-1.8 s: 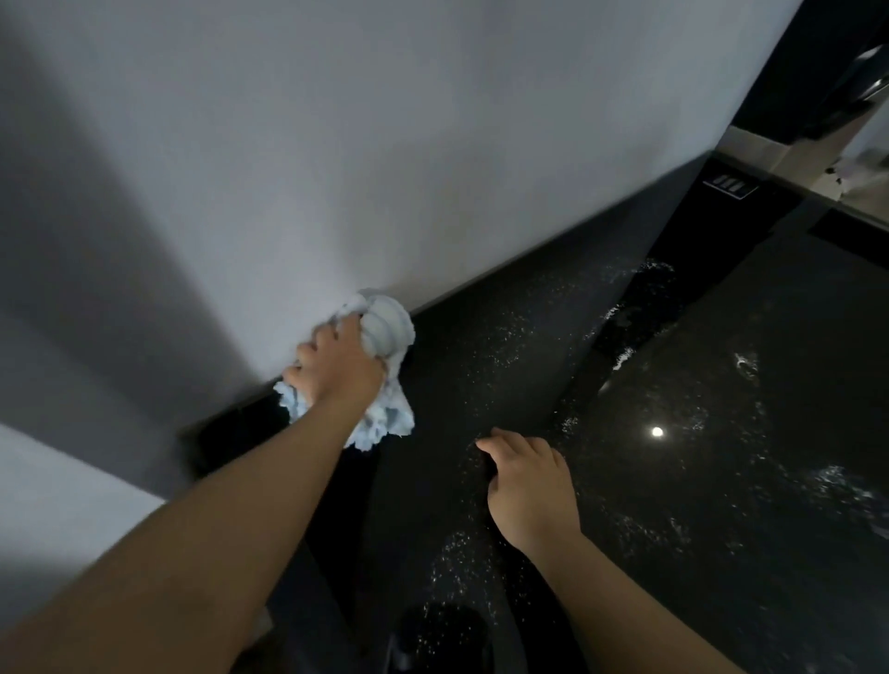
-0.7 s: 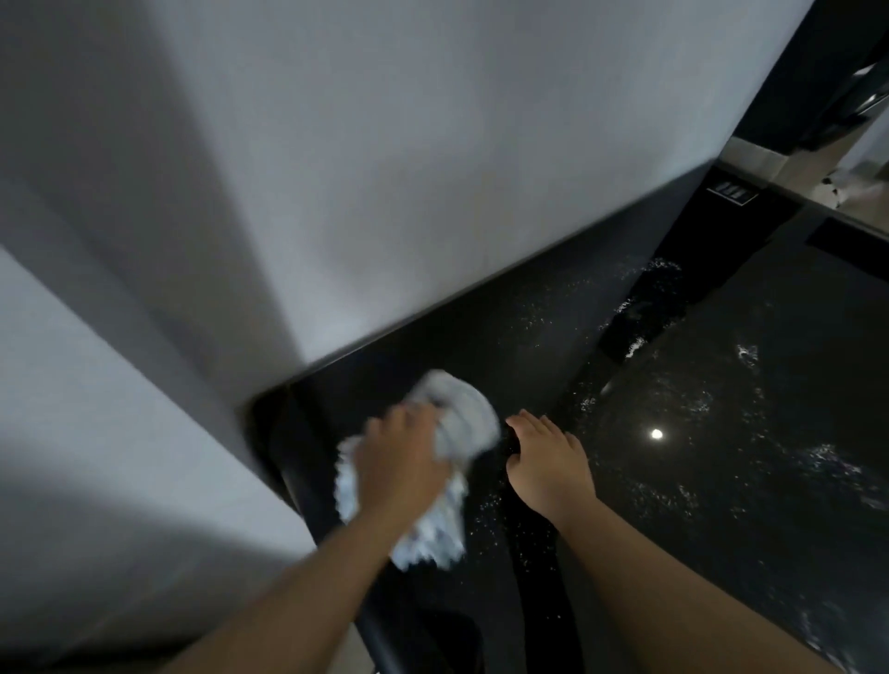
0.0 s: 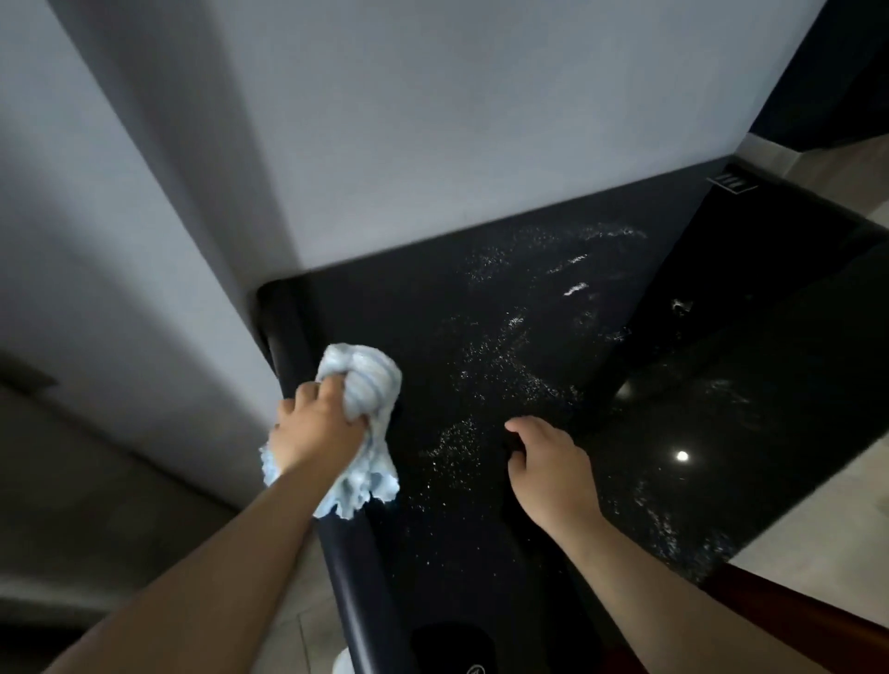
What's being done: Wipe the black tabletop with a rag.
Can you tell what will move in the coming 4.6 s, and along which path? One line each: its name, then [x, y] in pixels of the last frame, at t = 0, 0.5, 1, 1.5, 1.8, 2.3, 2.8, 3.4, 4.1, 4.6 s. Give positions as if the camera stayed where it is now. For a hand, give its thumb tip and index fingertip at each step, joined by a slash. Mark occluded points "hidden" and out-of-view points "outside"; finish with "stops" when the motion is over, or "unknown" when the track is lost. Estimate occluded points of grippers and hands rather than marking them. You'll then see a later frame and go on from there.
light blue rag: [344, 431] [359, 475] [359, 464] [432, 516] [379, 581] [386, 628] [358, 647] [442, 659] [352, 468] outside
left hand: [349, 413]/[331, 371] [369, 455]/[344, 412] [376, 442]/[353, 401] [449, 488]/[415, 453] [377, 561]/[336, 532] [382, 605]/[337, 582] [358, 617]/[315, 598] [455, 637]/[420, 565] [351, 460]/[327, 430] [305, 643]/[291, 645]
right hand: [516, 444]/[506, 410] [519, 465]/[506, 432] [520, 469]/[504, 434] [527, 470]/[505, 437] [587, 481]/[557, 457] [607, 518]/[575, 491] [560, 556]/[532, 526] [519, 584]/[515, 595] [441, 529]/[419, 501] [450, 533]/[418, 490]

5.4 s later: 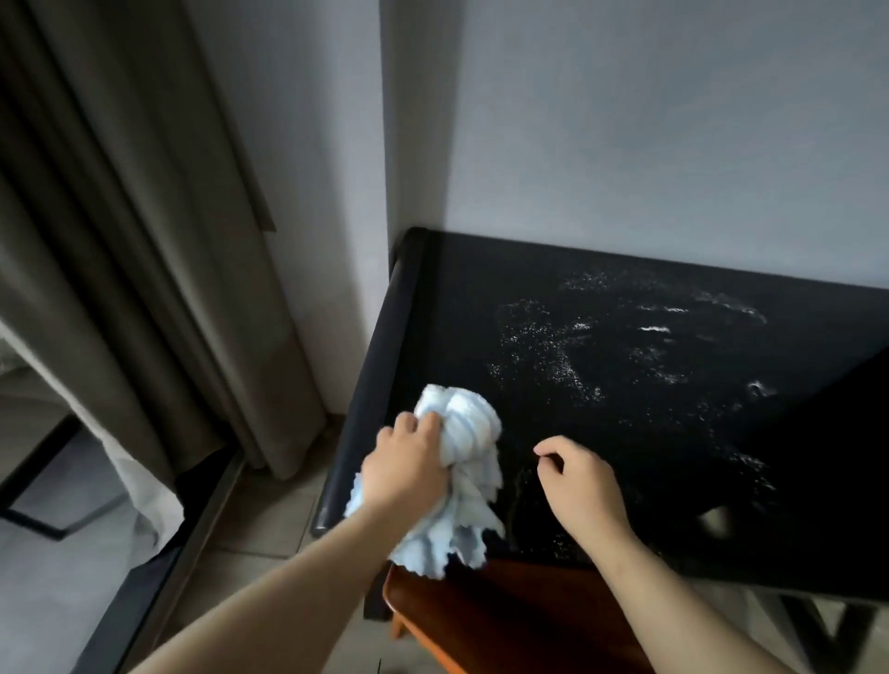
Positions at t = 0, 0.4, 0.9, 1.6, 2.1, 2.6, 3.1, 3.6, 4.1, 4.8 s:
light blue rag: [443, 478] [529, 508] [561, 526] [633, 512] [613, 485] [616, 463] [454, 363] [518, 367] [556, 396] [577, 412]
left hand: [438, 454]/[430, 417] [522, 482]/[508, 436] [552, 503]/[535, 460] [626, 491]/[637, 443] [618, 467]/[579, 419] [469, 439]/[466, 416] [366, 413]/[363, 384] [388, 395]/[378, 373] [380, 398]/[378, 370] [384, 408]/[379, 373]
right hand: [544, 455]/[531, 452] [632, 472]/[615, 455] [698, 503]/[675, 483] [731, 483]/[711, 466] [684, 472]/[681, 444] [598, 450]/[590, 416] [436, 385]/[412, 336] [493, 367]/[500, 350] [523, 381]/[534, 353] [534, 409]/[536, 374]

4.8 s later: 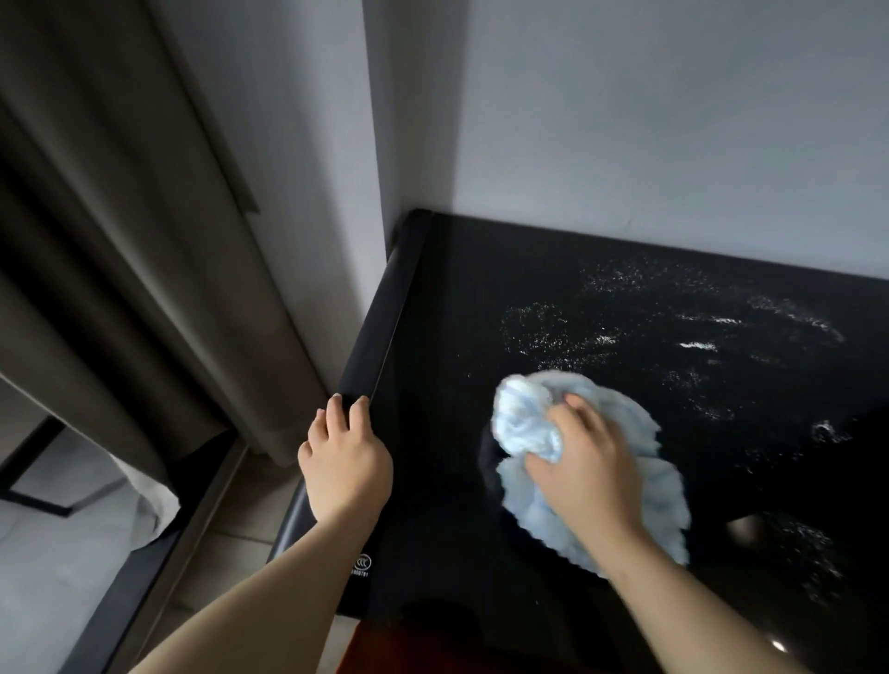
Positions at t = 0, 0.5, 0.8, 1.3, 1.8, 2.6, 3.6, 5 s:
light blue rag: [589, 466] [439, 435] [468, 418] [489, 408] [489, 458] [478, 464] [458, 407] [739, 290]
left hand: [357, 438]/[355, 394] [300, 403]/[306, 388] [314, 409]/[324, 401] [290, 407]/[290, 389] [271, 422]/[295, 410] [352, 454]/[350, 415] [392, 403]/[367, 358] [570, 293]/[553, 265]
right hand: [535, 455]/[540, 410] [404, 445]/[397, 402] [421, 409]/[414, 384] [446, 389]/[444, 382] [441, 446]/[440, 417] [422, 472]/[420, 425] [404, 410]/[401, 367] [721, 266]/[742, 253]

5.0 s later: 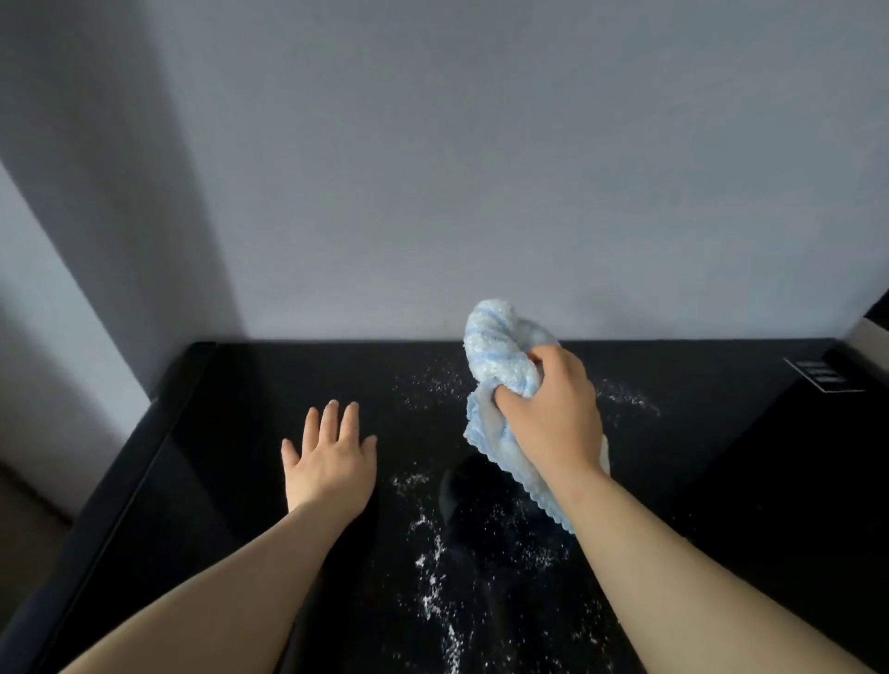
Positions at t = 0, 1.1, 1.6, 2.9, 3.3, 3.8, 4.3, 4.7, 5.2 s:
light blue rag: [528, 407] [541, 367] [579, 377] [429, 361] [425, 397] [403, 362] [488, 366] [482, 416] [659, 394]
left hand: [367, 429]/[348, 396] [407, 407]/[360, 380] [407, 406]/[360, 379] [339, 395]/[328, 360] [323, 395]/[321, 371] [310, 398]/[309, 372] [321, 398]/[323, 380] [332, 405]/[328, 382] [501, 400]/[489, 368]
right hand: [502, 383]/[522, 363] [507, 332]/[498, 354] [524, 368]/[544, 345] [370, 357]/[371, 323] [397, 397]/[396, 409] [348, 368]/[334, 356] [437, 361]/[431, 336] [451, 419]/[442, 422] [635, 358]/[633, 350]

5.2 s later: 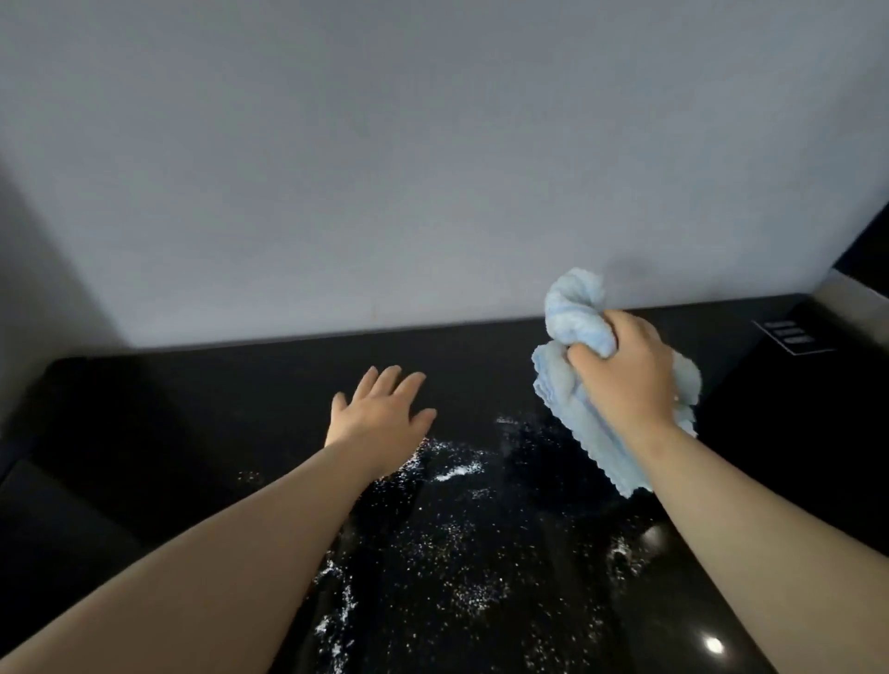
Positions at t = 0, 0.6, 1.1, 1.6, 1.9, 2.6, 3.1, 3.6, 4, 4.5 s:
light blue rag: [611, 382] [621, 429] [689, 405] [695, 364] [567, 352] [509, 377] [491, 382] [495, 343] [505, 341] [371, 385]
left hand: [430, 402]/[419, 362] [465, 409]/[466, 379] [463, 411]/[466, 379] [464, 410]/[464, 378] [464, 411]/[463, 379] [458, 409]/[457, 391] [389, 406]/[363, 374] [371, 413]/[361, 377] [316, 417]/[312, 379] [253, 432]/[238, 400]
right hand: [583, 342]/[580, 330] [664, 360]/[659, 323] [617, 391]/[623, 366] [644, 356]/[670, 340] [553, 347]/[542, 343] [507, 380]/[519, 367] [479, 397]/[466, 396] [458, 347]/[455, 329] [467, 340]/[466, 322] [357, 393]/[349, 384]

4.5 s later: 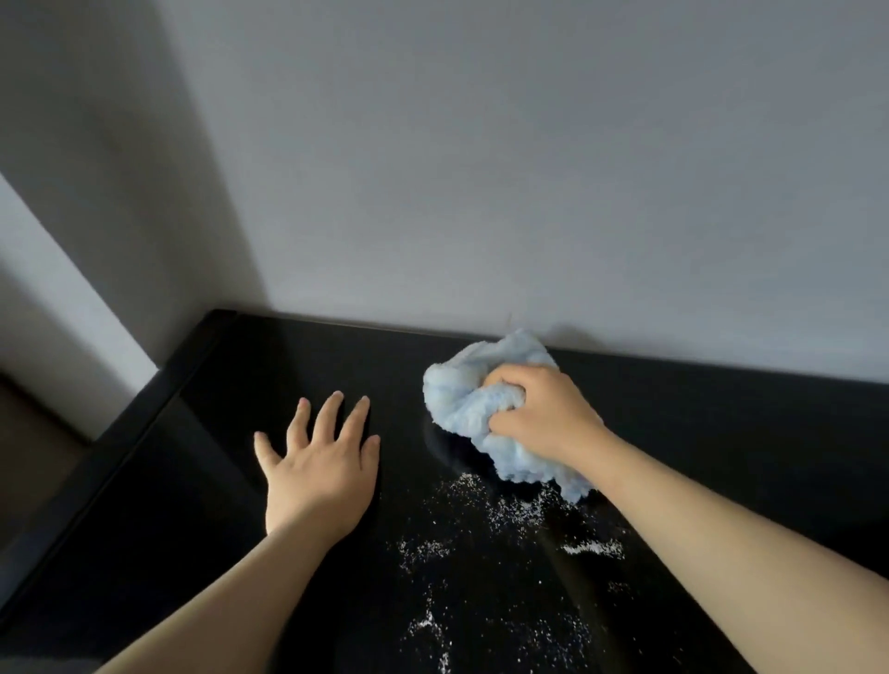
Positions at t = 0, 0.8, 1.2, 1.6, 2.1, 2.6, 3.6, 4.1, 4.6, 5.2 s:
light blue rag: [504, 411] [481, 415] [462, 569] [657, 492] [701, 550] [668, 483] [529, 461] [572, 464] [806, 591] outside
left hand: [370, 428]/[361, 388] [339, 447]/[359, 412] [301, 492]/[312, 446] [454, 527]/[408, 474] [456, 538]/[410, 475] [434, 530]/[414, 475] [411, 511]/[395, 466] [414, 511]/[404, 477] [431, 587]/[430, 518] [452, 656]/[430, 562]
right hand: [487, 416]/[480, 403] [456, 417]/[423, 382] [427, 606]/[408, 621] [620, 480]/[589, 446] [633, 532]/[635, 520] [590, 467]/[609, 413] [483, 465]/[471, 458] [530, 465]/[520, 443] [733, 559]/[731, 512] outside

